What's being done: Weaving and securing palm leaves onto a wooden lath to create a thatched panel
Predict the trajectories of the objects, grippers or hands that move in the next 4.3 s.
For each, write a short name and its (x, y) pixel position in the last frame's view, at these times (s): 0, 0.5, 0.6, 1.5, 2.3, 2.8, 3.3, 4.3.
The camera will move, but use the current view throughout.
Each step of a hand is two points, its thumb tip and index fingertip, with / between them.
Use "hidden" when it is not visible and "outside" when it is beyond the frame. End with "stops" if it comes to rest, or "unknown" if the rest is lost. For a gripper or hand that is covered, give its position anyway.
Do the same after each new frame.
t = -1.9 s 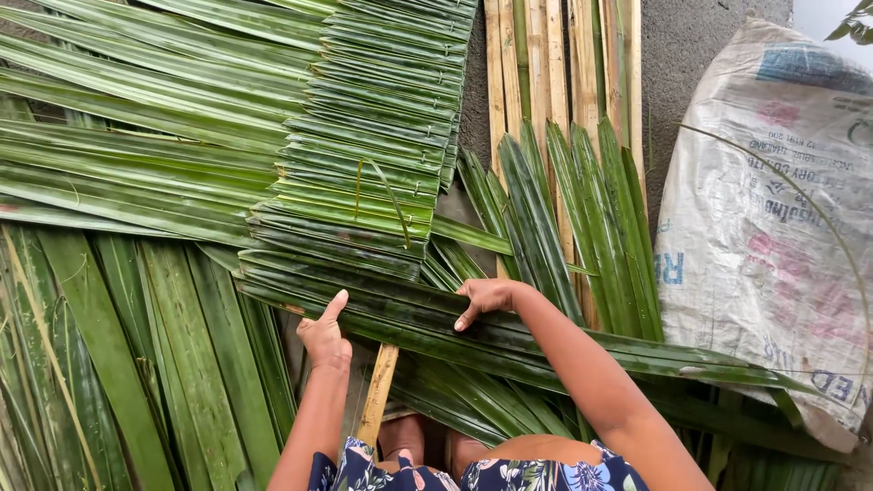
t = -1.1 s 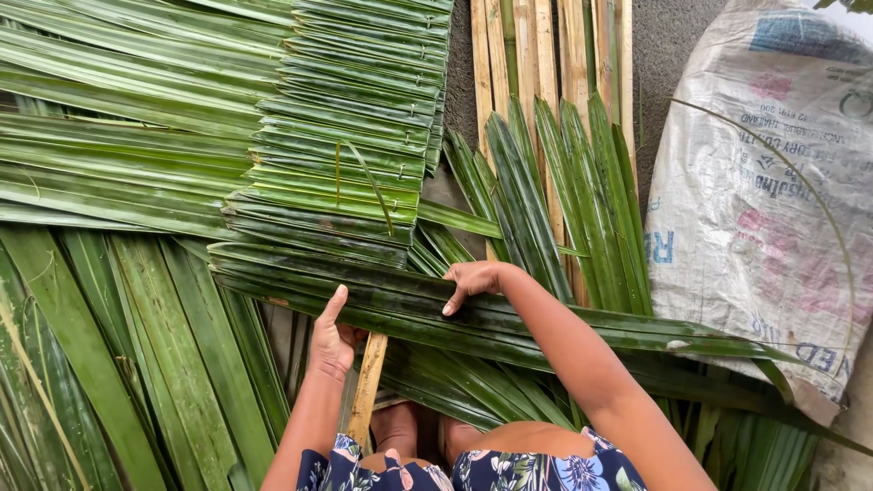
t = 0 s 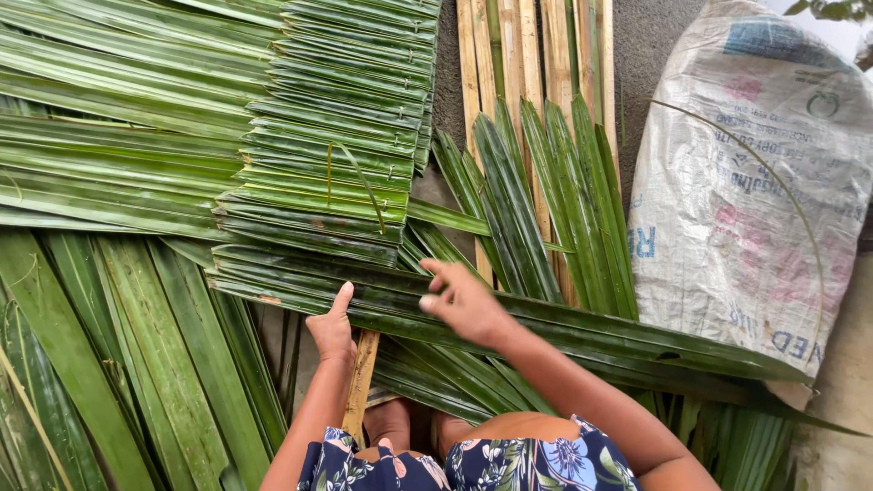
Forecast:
bunch of dark green palm leaves: (402, 304) (401, 301) (401, 301) (405, 296) (359, 290) (345, 278) (332, 283) (327, 281)
thatched palm panel on wooden lath: (318, 123) (318, 123) (318, 123) (318, 123) (310, 126) (311, 123) (310, 116) (345, 99)
left hand: (350, 295)/(336, 300) (350, 292)/(337, 302) (348, 293)/(337, 303) (360, 276)/(347, 299) (351, 284)/(351, 293) (355, 278)/(334, 289) (337, 293)/(346, 303) (176, 322)/(231, 289)
right hand: (422, 302)/(422, 263) (410, 317)/(432, 291) (409, 318)/(431, 290) (402, 307)/(435, 292) (360, 280)/(367, 281) (364, 283)/(367, 284) (352, 278)/(357, 286) (380, 276)/(420, 273)

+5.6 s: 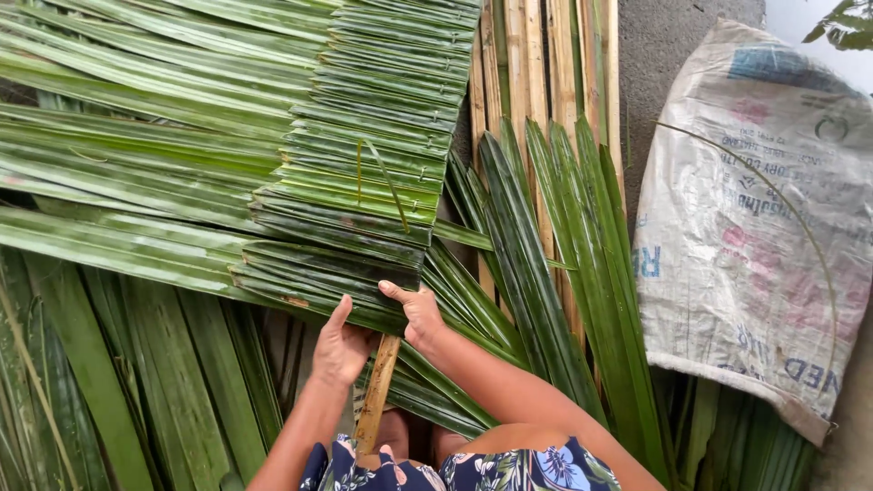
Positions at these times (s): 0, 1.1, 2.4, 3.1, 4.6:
bunch of dark green palm leaves: (307, 277) (291, 292) stops
left hand: (345, 294)/(366, 296) (368, 286)/(356, 306) (368, 288)/(352, 315) (368, 288)/(357, 309) (368, 286)/(354, 317)
right hand: (379, 284)/(388, 280) (402, 279)/(394, 276) (414, 314)/(410, 307) (405, 279)/(398, 299) (407, 288)/(411, 291)

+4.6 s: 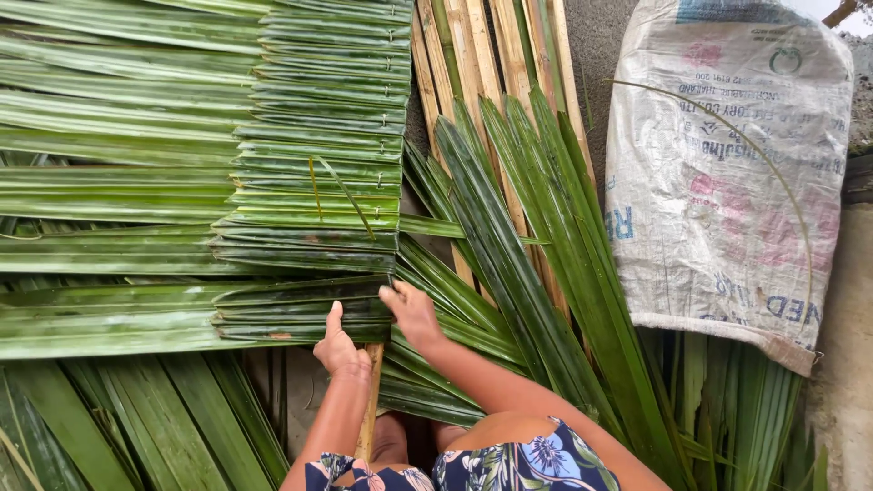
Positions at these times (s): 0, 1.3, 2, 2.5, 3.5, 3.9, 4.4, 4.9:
right hand: (383, 292)/(388, 294) (378, 305)/(368, 280) (390, 317)/(386, 294) (399, 303)/(386, 280) (381, 273)/(386, 278) (385, 284)/(381, 272) (387, 313)/(388, 334) (391, 302)/(399, 328)

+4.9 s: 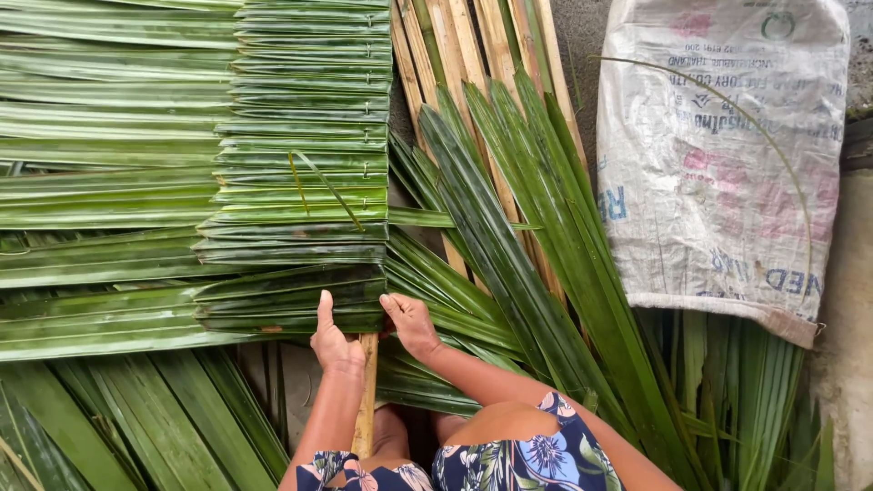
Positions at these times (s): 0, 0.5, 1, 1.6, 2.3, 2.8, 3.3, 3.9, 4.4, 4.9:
bunch of dark green palm leaves: (255, 306) (258, 299) (255, 285) (256, 287) (255, 289) (256, 287) (261, 282) stops
left hand: (332, 286)/(331, 310) (333, 275)/(332, 311) (353, 273)/(348, 298) (352, 273)/(343, 296) (352, 274)/(341, 300) (357, 272)/(345, 299) (350, 259)/(335, 293) (344, 262)/(339, 294) (358, 268)/(349, 285) (358, 265)/(349, 278)
right hand: (384, 294)/(394, 319) (381, 294)/(383, 314) (380, 279)/(382, 300) (372, 322)/(376, 308) (393, 285)/(387, 279) (386, 280)/(386, 267) (361, 256)/(370, 254) (377, 285)/(377, 294) (381, 275)/(380, 293) (382, 269)/(376, 285)

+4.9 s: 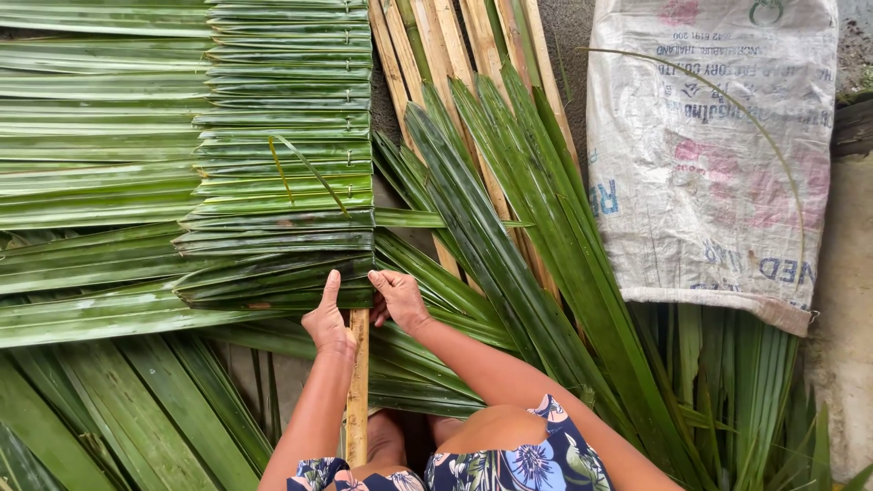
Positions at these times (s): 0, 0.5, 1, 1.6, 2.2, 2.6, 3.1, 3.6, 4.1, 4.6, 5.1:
thatched palm panel on wooden lath: (267, 112) (262, 112) (256, 109) (260, 106) (262, 105) (262, 106) (259, 106) (257, 109) (254, 104) (246, 101) (245, 107)
left hand: (344, 268)/(336, 281) (328, 261)/(330, 281) (327, 261)/(329, 285) (330, 265)/(334, 292) (338, 271)/(336, 289) (347, 269)/(340, 288) (343, 262)/(340, 286) (354, 261)/(344, 294) (331, 252)/(323, 276) (327, 247)/(316, 278) (318, 246)/(321, 268)
right hand: (370, 270)/(365, 286) (342, 255)/(341, 248) (321, 255)/(325, 253) (366, 291)/(366, 290) (360, 297)/(378, 321) (363, 292)/(373, 314) (330, 255)/(336, 252) (333, 254)/(336, 247) (340, 240)/(338, 237) (354, 240)/(358, 245) (334, 246)/(342, 245)

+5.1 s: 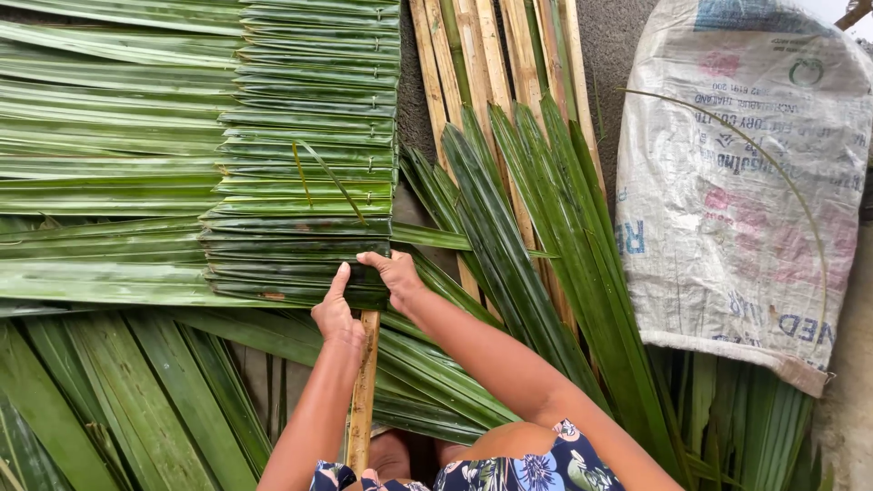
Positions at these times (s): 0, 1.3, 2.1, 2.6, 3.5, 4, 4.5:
bunch of dark green palm leaves: (262, 274) (254, 270) (250, 263) (261, 266) (254, 261) stops
thin green stitching strip: (334, 179) (334, 179) (334, 179) (334, 179) (316, 192) (366, 180) (358, 274)
right hand: (358, 258)/(365, 257) (377, 284)/(375, 273) (384, 218)/(384, 226) (359, 254)/(369, 247) (299, 209)/(306, 204) (339, 147)/(346, 151) (361, 246)/(364, 244)

